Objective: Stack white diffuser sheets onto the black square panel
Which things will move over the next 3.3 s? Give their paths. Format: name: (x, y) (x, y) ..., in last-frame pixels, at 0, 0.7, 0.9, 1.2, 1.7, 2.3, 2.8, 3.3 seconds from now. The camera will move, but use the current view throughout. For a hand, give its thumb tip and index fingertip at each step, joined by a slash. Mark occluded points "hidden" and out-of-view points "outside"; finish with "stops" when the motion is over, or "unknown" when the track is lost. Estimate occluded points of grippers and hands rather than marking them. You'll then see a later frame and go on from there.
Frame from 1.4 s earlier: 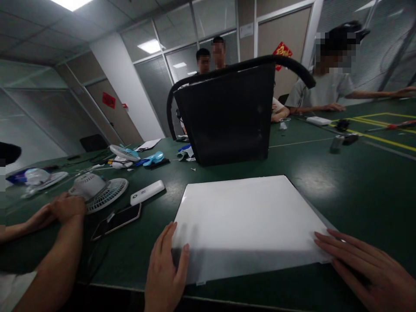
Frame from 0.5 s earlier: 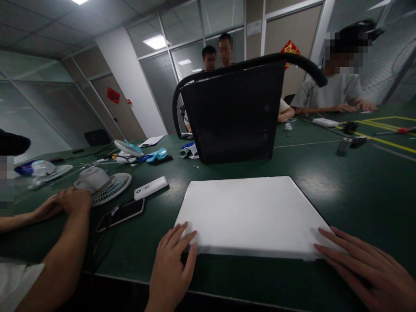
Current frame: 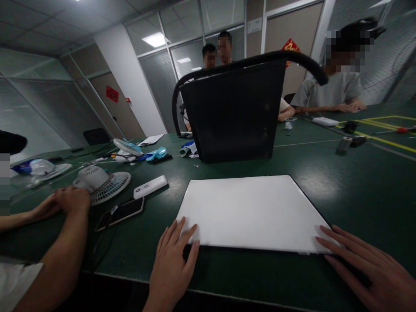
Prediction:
left hand: (193, 241)/(196, 228) (194, 242)/(195, 226) (194, 242)/(194, 226) (194, 243)/(195, 227) (189, 238)/(187, 223) (190, 240)/(190, 227) stops
right hand: (332, 269)/(319, 242) (332, 267)/(319, 239) (333, 268)/(320, 241) (336, 268)/(323, 242) (340, 268)/(331, 239) (337, 263)/(334, 234) (338, 263)/(334, 238) (338, 263)/(332, 239)

